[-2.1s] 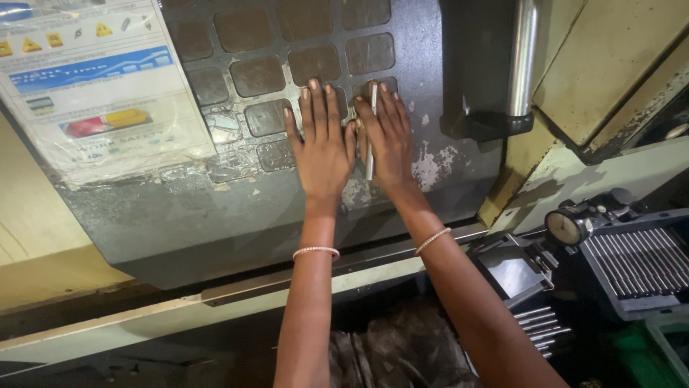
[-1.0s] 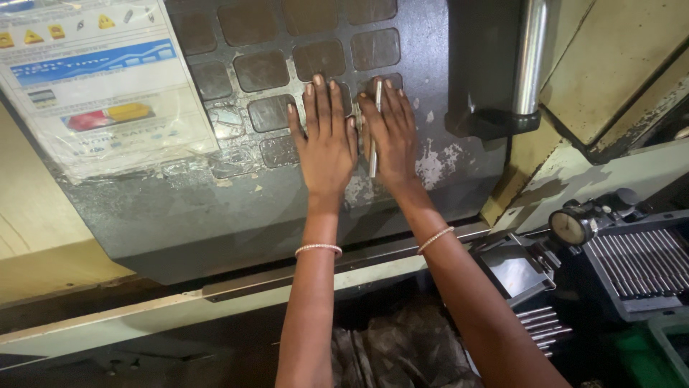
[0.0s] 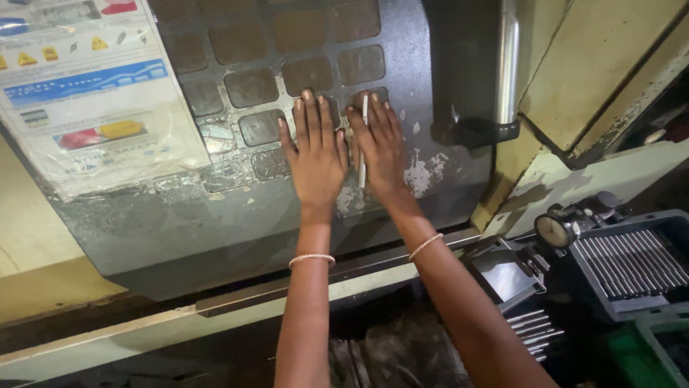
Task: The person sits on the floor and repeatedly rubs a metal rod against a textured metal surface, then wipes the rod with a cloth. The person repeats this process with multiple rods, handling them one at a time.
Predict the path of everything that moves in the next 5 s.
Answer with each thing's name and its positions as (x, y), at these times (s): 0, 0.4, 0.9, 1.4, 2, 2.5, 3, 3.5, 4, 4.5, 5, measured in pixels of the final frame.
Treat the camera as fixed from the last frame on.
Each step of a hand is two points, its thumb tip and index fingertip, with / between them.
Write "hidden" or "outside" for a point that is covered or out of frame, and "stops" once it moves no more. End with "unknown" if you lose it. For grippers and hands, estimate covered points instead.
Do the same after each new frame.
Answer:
thin steel rod: (364, 141) (363, 140) (364, 140) (363, 141) (364, 142) (363, 142) (363, 143) (363, 143) (365, 142) (366, 146) (466, 220)
left hand: (339, 133)/(320, 98) (340, 132)/(320, 98) (341, 132)/(320, 98) (341, 134)/(320, 100) (340, 134)/(320, 101) (339, 134)/(319, 101) (339, 135)/(319, 101) (341, 134)/(319, 101) (345, 132)/(321, 100) (347, 132)/(322, 99) (443, 111)/(417, 80)
right hand: (353, 133)/(351, 107) (352, 131)/(353, 106) (353, 132)/(353, 107) (353, 133)/(352, 108) (353, 133)/(351, 110) (352, 133)/(351, 110) (353, 134)/(350, 109) (352, 135)/(351, 110) (355, 134)/(354, 107) (357, 142)/(356, 115) (454, 192)/(453, 179)

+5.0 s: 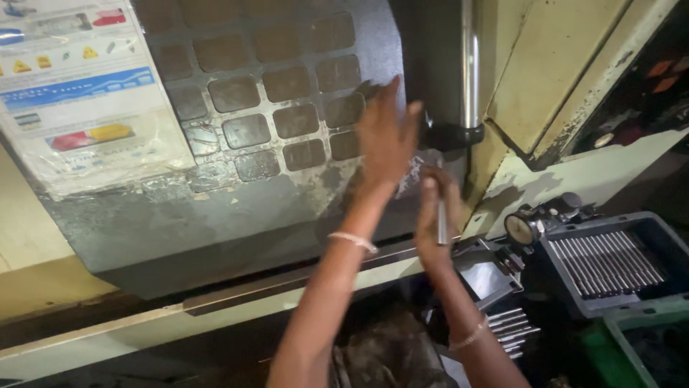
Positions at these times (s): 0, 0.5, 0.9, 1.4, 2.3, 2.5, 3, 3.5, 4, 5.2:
grey sliding machine door with grid window: (234, 94) (244, 94) (209, 99) (72, 123) outside outside outside outside outside outside
thin steel rod: (441, 210) (538, 201) (522, 193) (484, 201) (355, 159) (317, 146) (310, 116) (287, 115) (283, 105) (280, 96)
thin steel rod: hidden hidden hidden hidden (276, 113) (276, 113) (283, 115) (290, 110) (315, 110) (308, 109)
left hand: (418, 108)/(394, 79) (500, 79)/(481, 90) (459, 86)/(439, 90) (336, 107)/(328, 114) (178, 130)/(132, 129) (190, 129)/(153, 138) (189, 132)/(160, 142) (189, 132)/(165, 145) (190, 128)/(166, 138) (187, 120)/(164, 137)
right hand: (430, 184)/(429, 172) (520, 175)/(520, 178) (514, 167)/(501, 180) (471, 169)/(450, 188) (330, 128)/(324, 143) (306, 118)/(298, 128) (319, 95)/(311, 105) (308, 91)/(291, 101) (301, 106)/(311, 105) (291, 111)/(295, 106)

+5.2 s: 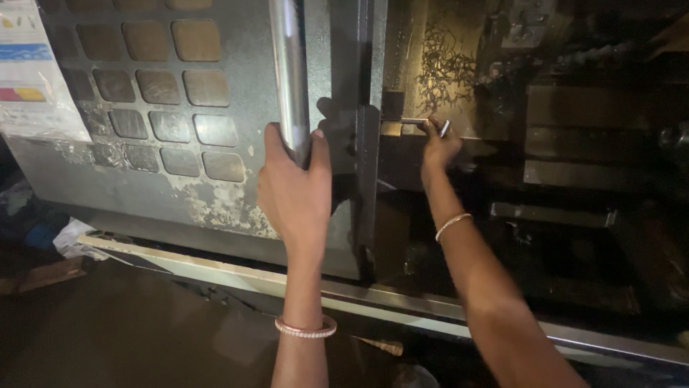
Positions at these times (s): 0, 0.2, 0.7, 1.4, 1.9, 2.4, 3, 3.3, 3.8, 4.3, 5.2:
grey sliding machine door with grid window: (114, 86) (116, 84) (123, 93) (113, 100) (132, 102) (155, 112) (288, 110) (326, 105) (329, 103) (325, 106) (330, 114)
thin steel rod: (416, 122) (416, 123) (407, 136) (407, 136) (407, 136) hidden hidden hidden hidden hidden hidden
thin steel rod: (444, 130) (444, 134) (435, 127) (424, 217) (547, 302) outside outside outside outside (601, 369) (589, 377)
left hand: (316, 132)/(293, 141) (318, 133)/(294, 137) (322, 137)/(305, 150) (310, 132)/(295, 137) (289, 137)/(284, 143) (319, 145)/(305, 138) (542, 179)/(506, 159) (624, 179)/(587, 162) (627, 176)/(593, 154) (628, 180)/(594, 176) (642, 199)/(610, 199)
right hand: (426, 123)/(431, 118) (427, 124)/(433, 119) (425, 115)/(422, 123) (413, 187)/(421, 179) (501, 249)/(510, 248) outside outside outside outside (580, 368)/(588, 360) (571, 374)/(575, 367)

